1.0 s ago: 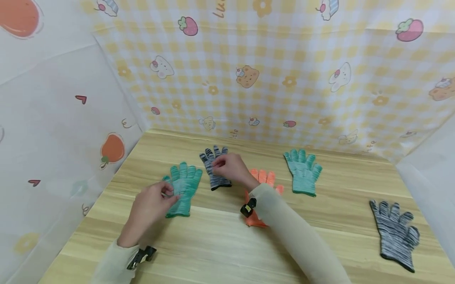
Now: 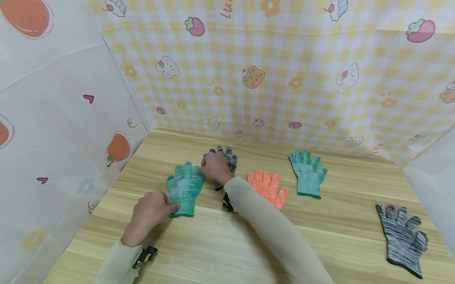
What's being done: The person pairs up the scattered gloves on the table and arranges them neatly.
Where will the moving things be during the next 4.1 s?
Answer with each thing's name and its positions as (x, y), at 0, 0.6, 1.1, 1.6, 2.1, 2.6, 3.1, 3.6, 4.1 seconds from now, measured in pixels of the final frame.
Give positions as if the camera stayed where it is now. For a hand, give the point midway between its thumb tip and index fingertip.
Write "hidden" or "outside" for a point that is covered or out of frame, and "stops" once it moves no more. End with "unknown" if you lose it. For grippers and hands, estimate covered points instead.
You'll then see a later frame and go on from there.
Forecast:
green knit glove: (186, 189) (185, 190) (186, 191) (192, 191) (202, 190) (216, 189) (231, 189) (245, 190) (263, 193)
left hand: (171, 211) (172, 211) (170, 211) (174, 209) (185, 207) (198, 206) (212, 206) (226, 207) (244, 210)
right hand: (198, 172) (199, 173) (199, 172) (203, 169) (214, 167) (227, 166) (242, 165) (259, 167) (279, 169)

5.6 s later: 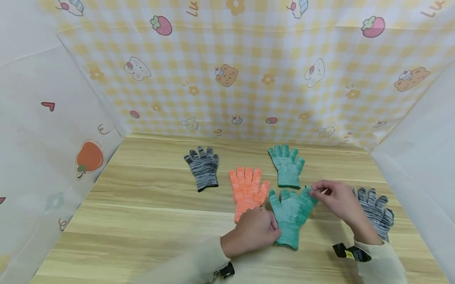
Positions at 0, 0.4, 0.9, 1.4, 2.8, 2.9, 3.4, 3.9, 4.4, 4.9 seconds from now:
left hand: (275, 236) (274, 240) (279, 238) (283, 238) (280, 240) (280, 241) (281, 239) (286, 213) (279, 193) (276, 182)
right hand: (308, 192) (307, 198) (307, 200) (306, 202) (302, 197) (302, 196) (303, 194) (304, 183) (306, 165) (304, 161)

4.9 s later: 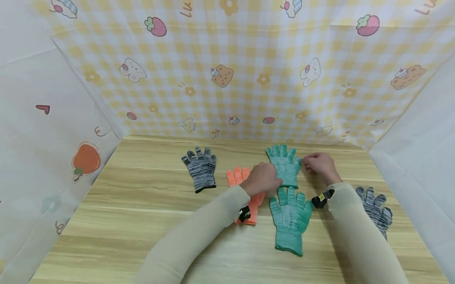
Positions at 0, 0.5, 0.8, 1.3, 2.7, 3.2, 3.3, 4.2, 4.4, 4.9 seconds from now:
green knit glove: (286, 166) (286, 166) (285, 166) (285, 165) (289, 167) (293, 170) (294, 172) (300, 192) (301, 198) (300, 209)
left hand: (273, 182) (274, 179) (273, 180) (274, 180) (275, 181) (276, 186) (277, 187) (288, 210) (289, 217) (286, 230)
right hand: (301, 160) (296, 157) (292, 159) (290, 158) (295, 154) (300, 156) (301, 157) (308, 172) (309, 177) (310, 188)

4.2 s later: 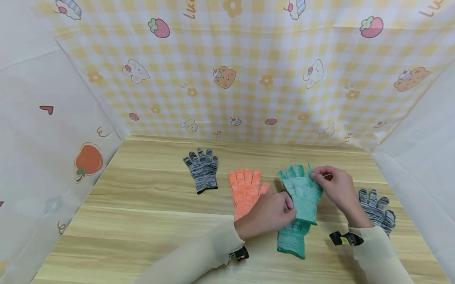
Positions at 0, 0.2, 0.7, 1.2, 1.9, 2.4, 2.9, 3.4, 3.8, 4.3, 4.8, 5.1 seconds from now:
green knit glove: (302, 194) (303, 200) (302, 211) (299, 218) (297, 220) (295, 221) (294, 220) (294, 221) (293, 220) (295, 217) (305, 207) (307, 201)
left hand: (290, 212) (291, 218) (289, 232) (287, 241) (286, 244) (284, 244) (280, 245) (280, 244) (287, 253) (290, 244) (295, 214) (297, 206)
right hand: (311, 173) (311, 178) (312, 190) (309, 197) (305, 201) (307, 203) (308, 205) (311, 206) (309, 210) (311, 207) (307, 203) (300, 198)

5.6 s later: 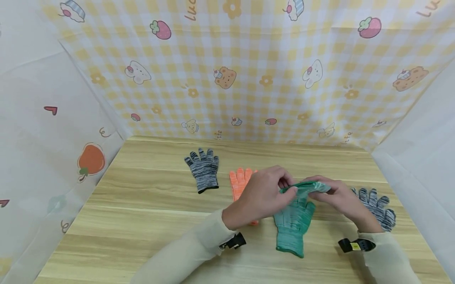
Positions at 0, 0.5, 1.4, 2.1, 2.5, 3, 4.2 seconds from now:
green knit glove: (306, 189) (304, 188) (304, 202) (300, 211) (298, 213) (295, 216) (292, 219)
left hand: (292, 189) (278, 186) (278, 202) (282, 241) (286, 249) (287, 251) (282, 251)
right hand: (305, 190) (317, 193) (312, 194) (306, 193) (300, 193) (292, 195) (292, 187)

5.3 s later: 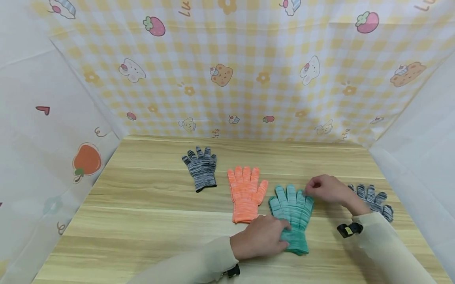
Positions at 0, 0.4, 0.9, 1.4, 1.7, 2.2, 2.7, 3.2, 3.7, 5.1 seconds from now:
green knit glove: (291, 217) (292, 217) (291, 217) (290, 218) (291, 216) (293, 203) (292, 190) (292, 186) (293, 186) (296, 176)
left hand: (289, 240) (289, 240) (290, 241) (286, 254) (286, 253) (289, 239) (288, 222) (287, 216) (291, 215) (192, 182)
right hand: (305, 195) (311, 202) (306, 196) (292, 211) (292, 209) (295, 196) (295, 183) (295, 179) (294, 179) (234, 162)

